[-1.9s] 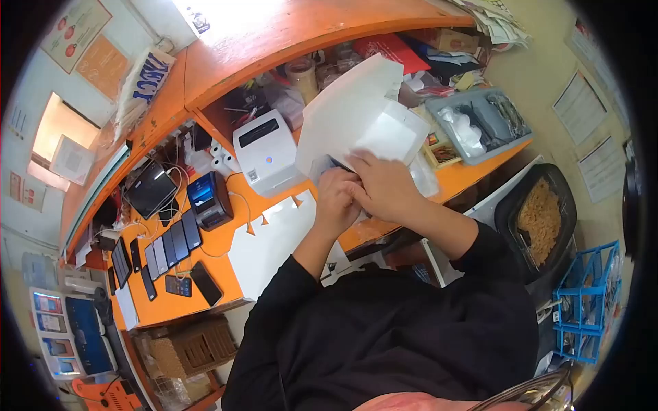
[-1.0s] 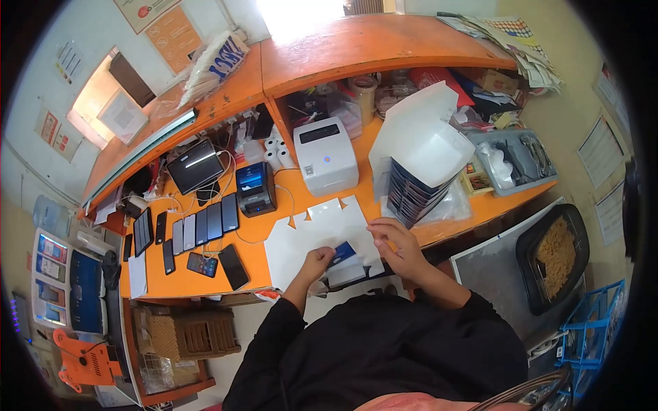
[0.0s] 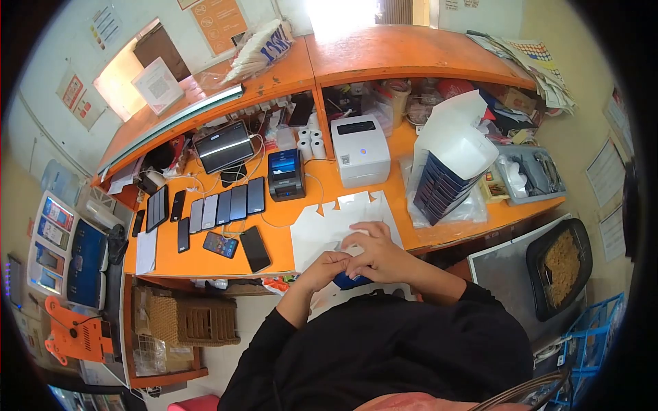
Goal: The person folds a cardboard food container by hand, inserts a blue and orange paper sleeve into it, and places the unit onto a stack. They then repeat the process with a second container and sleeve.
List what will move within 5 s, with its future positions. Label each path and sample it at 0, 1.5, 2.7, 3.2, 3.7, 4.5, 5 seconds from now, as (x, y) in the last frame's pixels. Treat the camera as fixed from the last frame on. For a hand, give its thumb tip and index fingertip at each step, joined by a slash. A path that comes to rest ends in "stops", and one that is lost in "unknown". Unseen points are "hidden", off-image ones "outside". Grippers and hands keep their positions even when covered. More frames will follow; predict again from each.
white, blue and orange cardboard food container: (337, 238) (317, 220) (344, 241) (347, 257) (358, 265) (397, 204) (477, 142)
left hand: (350, 261)/(357, 267) (343, 245)/(350, 237) (363, 274)/(360, 263) (323, 245)/(308, 228) (328, 267)/(324, 272) (374, 262)/(331, 203) (456, 206)/(431, 153)
right hand: (353, 273)/(351, 265) (355, 254)/(347, 233) (369, 262)/(365, 258) (376, 258)/(383, 230) (387, 269)/(393, 243) (428, 267)/(437, 194) (449, 215)/(459, 166)

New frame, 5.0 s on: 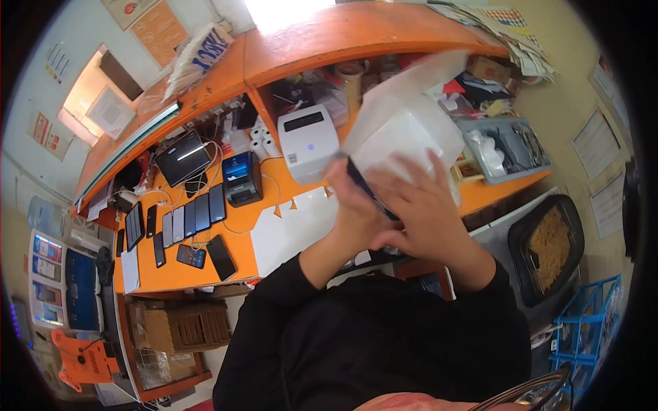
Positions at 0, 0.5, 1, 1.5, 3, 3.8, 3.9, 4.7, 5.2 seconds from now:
white, blue and orange cardboard food container: (406, 139) (433, 84) (415, 120) (421, 126) (417, 121) stops
white, blue and orange cardboard food container: (293, 231) (293, 231) (293, 231) (293, 231) (293, 235) (291, 238) (295, 234) (254, 234) (267, 220)
left hand: (401, 209)/(351, 157) (404, 178)/(401, 163) (407, 183)/(406, 173) (399, 182)/(404, 175) (289, 258)/(294, 260) (266, 274)/(268, 273) (265, 276)/(268, 273) (262, 253)/(274, 251) (286, 267)/(289, 252)
right hand: (376, 231)/(388, 170) (443, 92)/(445, 94) (400, 156)/(408, 156) (393, 168)/(405, 165) (302, 244)/(308, 239) (320, 209)/(333, 195) (328, 209)/(326, 194) (283, 280)/(272, 262) (304, 257)/(297, 239)

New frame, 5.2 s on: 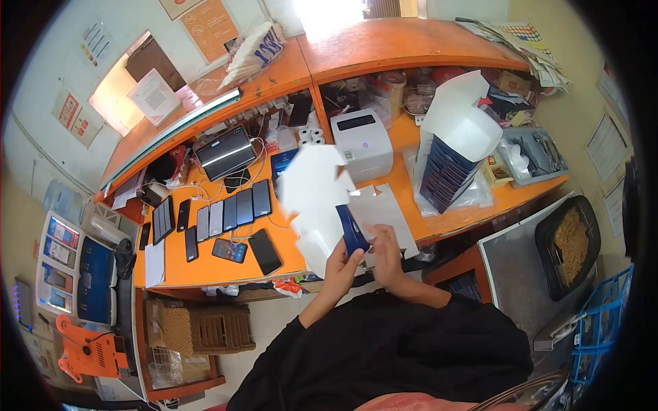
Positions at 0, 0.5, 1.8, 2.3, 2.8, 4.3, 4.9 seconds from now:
white, blue and orange cardboard food container: (324, 211) (351, 233) (381, 247) (411, 216) (440, 167) (481, 93) (480, 95)
left hand: (358, 246)/(360, 233) (351, 257)/(353, 256) (344, 250)/(338, 257) (380, 271)/(349, 214) (423, 253)/(365, 178) (467, 169)/(461, 159) (471, 174)/(465, 162)
right hand: (377, 236)/(369, 220) (369, 230)/(368, 223) (408, 257)/(407, 229) (435, 216)/(428, 195) (478, 190)/(460, 151) (479, 113)/(475, 106) (463, 127)/(464, 121)

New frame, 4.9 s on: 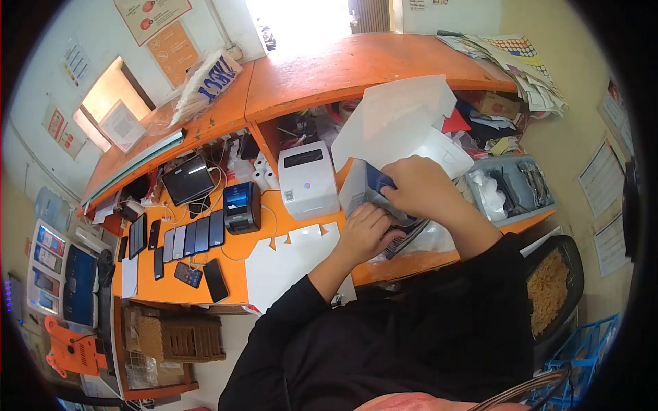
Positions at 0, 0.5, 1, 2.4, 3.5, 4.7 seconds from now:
white, blue and orange cardboard food container: (409, 149) (403, 155) (406, 156) (375, 192) stops
white, blue and orange cardboard food container: (288, 265) (288, 265) (288, 265) (287, 267) (266, 289) (270, 260)
left hand: (401, 238)/(393, 225) (394, 236)/(388, 225) (394, 236)/(396, 224) (290, 273)/(294, 275) (260, 290)/(274, 288) (272, 291)/(278, 287)
right hand: (387, 188)/(393, 179) (381, 203)/(387, 191) (380, 201)/(384, 198) (322, 273)/(321, 256) (318, 268)/(315, 240) (309, 272)/(312, 247)

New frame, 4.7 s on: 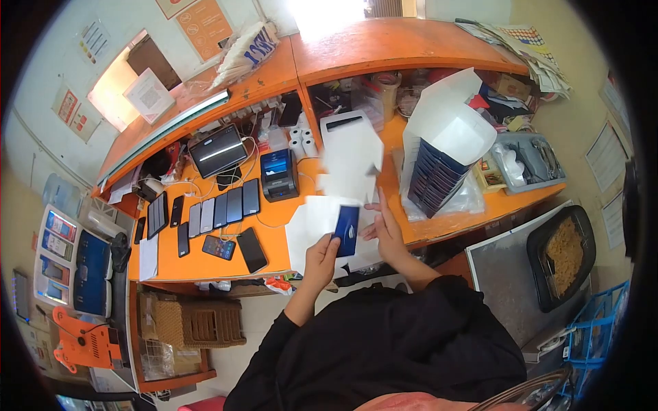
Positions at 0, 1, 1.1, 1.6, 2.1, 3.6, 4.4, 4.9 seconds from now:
white, blue and orange cardboard food container: (344, 200) (336, 226) (333, 235) (355, 258) (365, 246) (482, 100) (460, 118) (460, 126)
left hand: (338, 239)/(341, 237) (363, 258)/(359, 250) (356, 258)/(351, 246) (314, 254)/(311, 259) (333, 272)/(316, 245) (461, 180)/(460, 163) (444, 173)/(449, 166) (385, 256)/(383, 235)
right hand: (378, 215)/(376, 194) (355, 241)/(367, 218) (362, 244)/(368, 223) (385, 257)/(385, 232) (391, 241)/(394, 221) (487, 112)/(485, 108) (440, 149)/(449, 152) (440, 173)/(445, 156)

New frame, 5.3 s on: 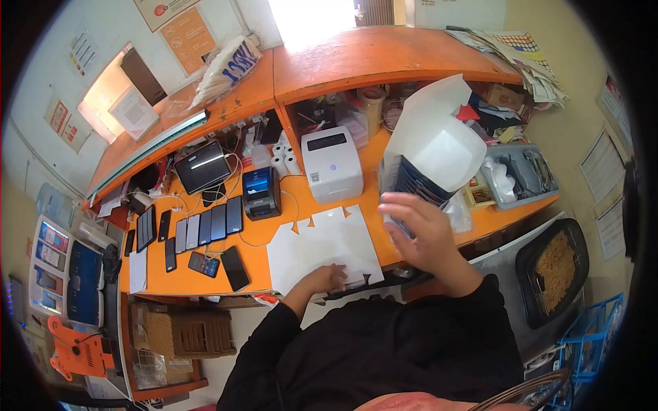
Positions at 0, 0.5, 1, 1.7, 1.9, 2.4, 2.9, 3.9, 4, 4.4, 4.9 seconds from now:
white, blue and orange cardboard food container: (322, 250) (310, 247) (295, 258) (282, 264) (283, 263) (261, 253) (281, 241) (292, 261) (291, 258) (311, 283) (319, 300)
left hand: (343, 286)/(344, 278) (314, 257)/(317, 261) (316, 272)/(322, 274) (273, 245)/(293, 241) (283, 246)/(293, 238) (302, 254)/(313, 254) (316, 287)/(319, 272) (326, 285)/(317, 274) (332, 286)/(319, 267) (269, 261)/(254, 249) (299, 296)/(293, 299)
right hand: (391, 224)/(388, 208) (347, 260)/(347, 248) (321, 273)/(322, 271) (325, 268)/(314, 247) (322, 287)/(306, 266) (324, 278)/(313, 261) (333, 268)/(330, 243) (319, 273)/(325, 250) (319, 273)/(336, 244) (353, 278)/(351, 254) (353, 299)/(354, 268)

